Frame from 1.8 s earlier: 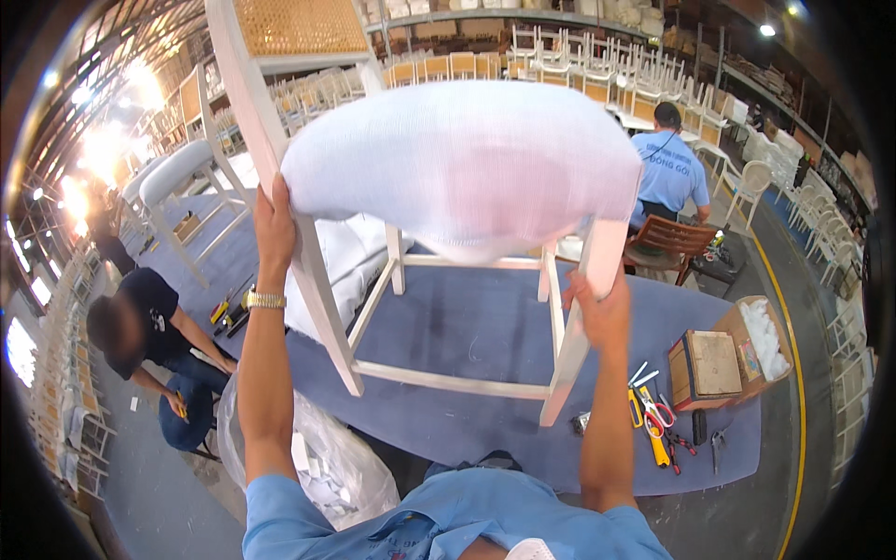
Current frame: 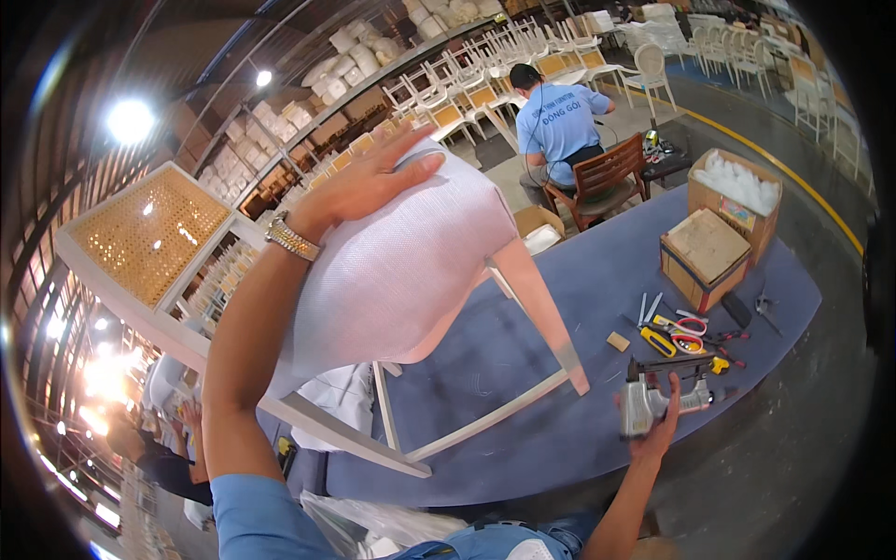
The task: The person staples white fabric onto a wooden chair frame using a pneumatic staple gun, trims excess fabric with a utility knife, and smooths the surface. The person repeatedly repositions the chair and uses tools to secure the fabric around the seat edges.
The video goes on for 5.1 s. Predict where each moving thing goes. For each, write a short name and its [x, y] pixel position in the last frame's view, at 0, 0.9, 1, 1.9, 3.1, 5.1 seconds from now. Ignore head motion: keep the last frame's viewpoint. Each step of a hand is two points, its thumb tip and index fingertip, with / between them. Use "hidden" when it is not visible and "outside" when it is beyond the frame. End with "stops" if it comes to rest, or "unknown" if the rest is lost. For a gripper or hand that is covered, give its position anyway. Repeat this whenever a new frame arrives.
white wooden chair with upholstered seat: [385, 280] [377, 261] [377, 261] [366, 266] [385, 224] [407, 289]
pneumatic staple gun: [661, 396] [493, 354] [491, 352] [476, 373] [680, 393] [611, 400]
left hand: [428, 167]/[420, 128] [446, 256]/[473, 165] [445, 255]/[475, 167] [451, 280]/[497, 233] [556, 401]/[535, 405] [490, 249]/[532, 182]
right hand: [668, 396]/[664, 384] [487, 322]/[489, 310] [486, 323]/[488, 309] [476, 341]/[478, 327] [663, 402]/[666, 386] [562, 343]/[561, 319]

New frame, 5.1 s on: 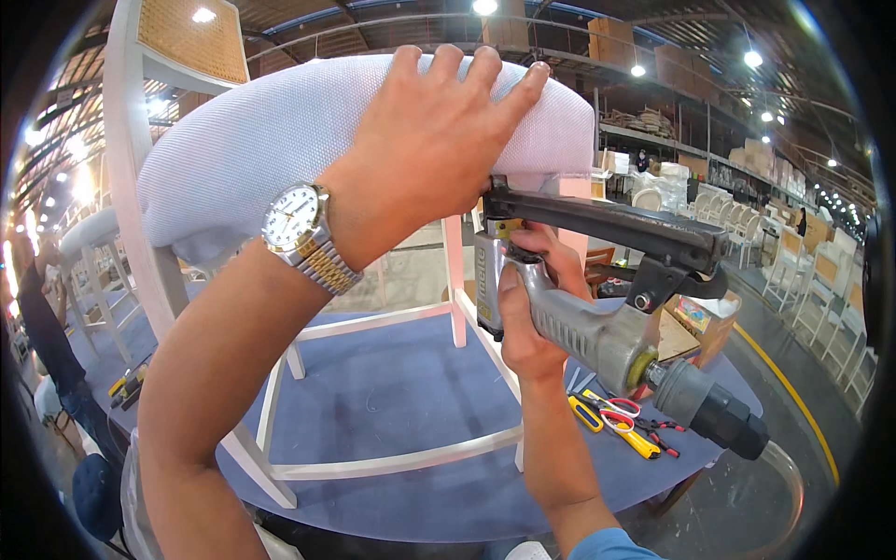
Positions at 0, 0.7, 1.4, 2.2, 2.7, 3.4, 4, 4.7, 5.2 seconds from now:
white wooden chair with upholstered seat: [364, 168] [360, 162] [363, 176] [349, 160] [349, 160] [357, 171] [438, 176] [421, 166] [402, 156]
pneumatic staple gun: [588, 287] [577, 273] [576, 310] [553, 285] [540, 280] [595, 399] [616, 425] [594, 300] [565, 270]
left hand: [466, 155]/[540, 67] [462, 129]/[546, 72] [476, 160]/[468, 44] [434, 158]/[490, 53] [430, 126]/[507, 63] [229, 415]/[254, 412] [363, 110]/[349, 2] [473, 170]/[513, 53] [454, 160]/[520, 62]
right hand: [510, 275]/[521, 232] [492, 267]/[494, 231] [506, 297]/[516, 260] [476, 270]/[483, 232] [450, 272]/[458, 236] [542, 402]/[552, 374] [554, 428]/[563, 401] [529, 286]/[541, 252] [500, 256]/[508, 220]

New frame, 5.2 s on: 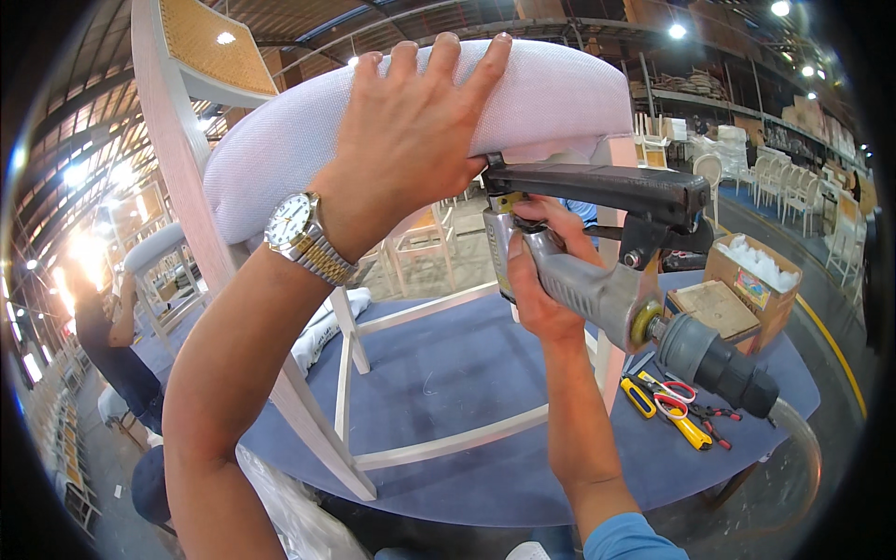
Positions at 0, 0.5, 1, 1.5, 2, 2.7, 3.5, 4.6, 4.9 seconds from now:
white wooden chair with upholstered seat: [413, 154] [409, 161] [406, 155] [408, 151] [394, 156] [387, 156] [394, 152] [389, 157] [379, 161]
pneumatic staple gun: [588, 252] [574, 240] [597, 285] [587, 278] [561, 258] [532, 249] [555, 294] [511, 257] [548, 293]
left hand: [467, 150]/[507, 41] [456, 131]/[518, 45] [436, 165]/[480, 63] [456, 164]/[443, 35] [440, 159]/[464, 44] [414, 145]/[492, 71] [415, 170]/[407, 42] [388, 131]/[430, 59] [414, 237]/[454, 135]
right hand: [520, 241]/[521, 204] [506, 241]/[509, 205] [519, 274]/[526, 236] [515, 272]/[520, 232] [488, 252]/[489, 214] [466, 261]/[467, 226] [478, 281]/[480, 238] [437, 266]/[437, 228] [468, 290]/[471, 246]

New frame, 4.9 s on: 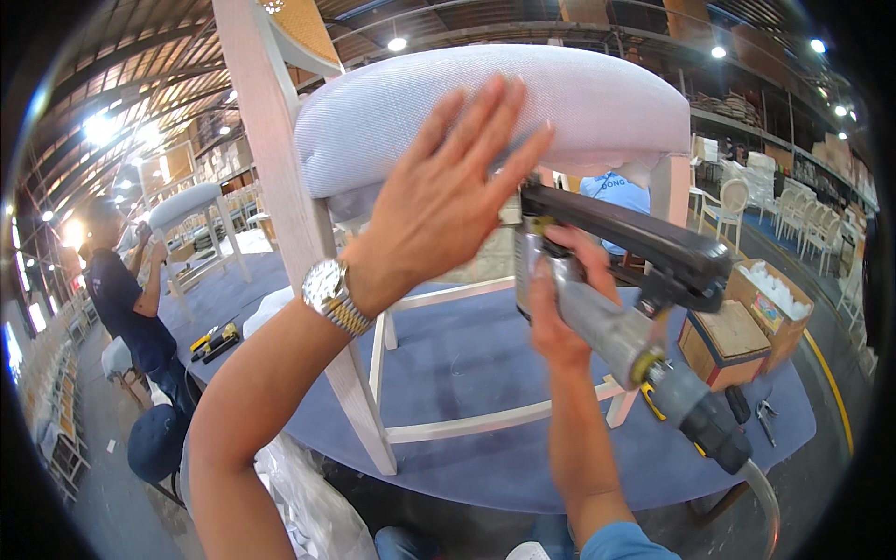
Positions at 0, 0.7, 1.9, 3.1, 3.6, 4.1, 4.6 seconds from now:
white wooden chair with upholstered seat: [476, 140] [482, 134] [478, 135] [463, 141] [463, 140] [462, 136] [450, 141]
pneumatic staple gun: [613, 280] [587, 270] [603, 303] [546, 261] [554, 276] [540, 275] [531, 265]
left hand: [494, 215]/[554, 130] [479, 163]/[506, 48] [450, 189]/[495, 84] [447, 157]/[490, 61] [437, 166]/[469, 54] [421, 172]/[447, 56] [423, 163]/[453, 58]
right hand: [542, 270]/[553, 230] [520, 263]/[528, 228] [529, 285]/[539, 252] [473, 256]/[480, 227] [486, 272]/[494, 243] [468, 271]/[470, 240] [462, 260]/[464, 228]

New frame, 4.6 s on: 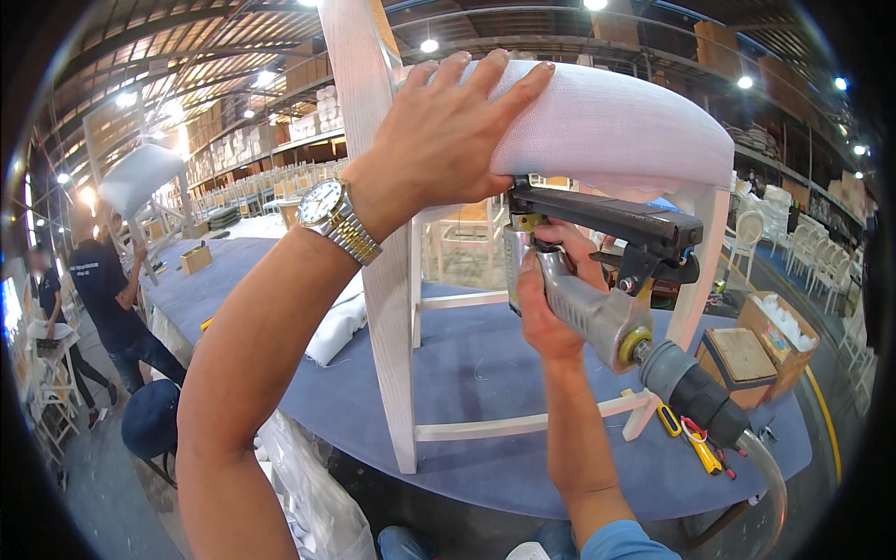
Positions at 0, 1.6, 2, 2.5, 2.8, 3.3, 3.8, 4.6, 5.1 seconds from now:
white wooden chair with upholstered seat: [532, 147] [535, 152] [532, 145] [535, 147] [529, 142] [541, 189] [538, 274] [522, 339] [522, 339]
pneumatic staple gun: [595, 273] [585, 260] [587, 264] [583, 265] [579, 270] [611, 307] [603, 526] outside outside
left hand: [499, 164]/[548, 70] [481, 174]/[543, 80] [481, 161]/[548, 80] [460, 172]/[515, 69] [473, 176]/[494, 68] [498, 171]/[505, 72] [466, 198]/[386, 100] [416, 425]/[382, 407] [506, 469]/[483, 442]
right hand: [530, 262]/[538, 231] [517, 256]/[528, 225] [512, 258]/[527, 227] [511, 259]/[523, 227] [510, 268]/[519, 235] [548, 301]/[564, 267] [574, 535]/[579, 512] outside outside

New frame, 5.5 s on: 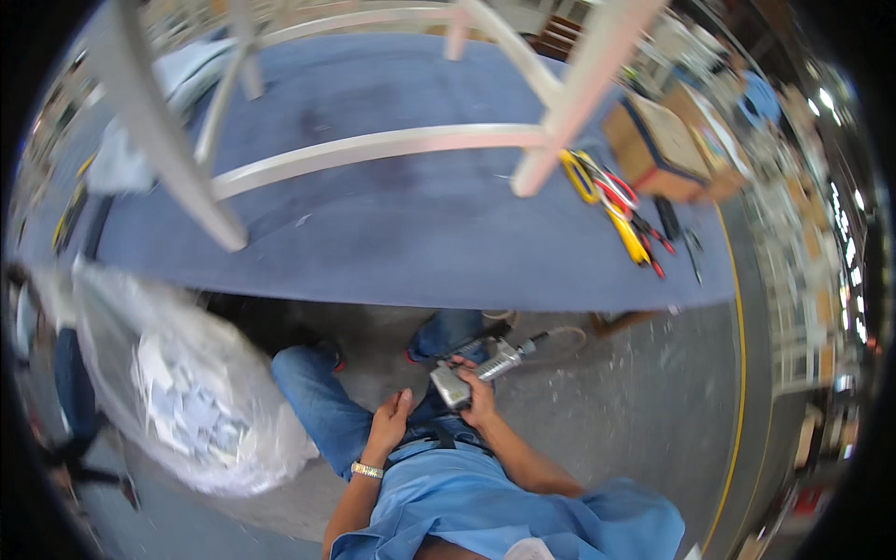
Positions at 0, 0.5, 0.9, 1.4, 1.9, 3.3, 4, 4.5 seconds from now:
pneumatic staple gun: [473, 368] [397, 374] [384, 401] [407, 400] [425, 404] [379, 380] [353, 368] [374, 368]
strip of staples: hidden hidden hidden hidden [615, 181] [404, 364] [334, 361] hidden
left hand: [409, 394]/[409, 391] [373, 368]/[362, 363] [375, 395]/[357, 383] [365, 404]/[345, 376] [387, 413]/[370, 391] [365, 395]/[340, 359] [315, 388]/[287, 353] [357, 368]/[342, 344]
right hand: [461, 374]/[457, 362] [418, 446]/[402, 422] [408, 399]/[384, 366] [537, 368]/[537, 342] [630, 190]/[630, 189] [433, 340]/[453, 350] [466, 341]/[452, 308] [397, 350]/[380, 320]

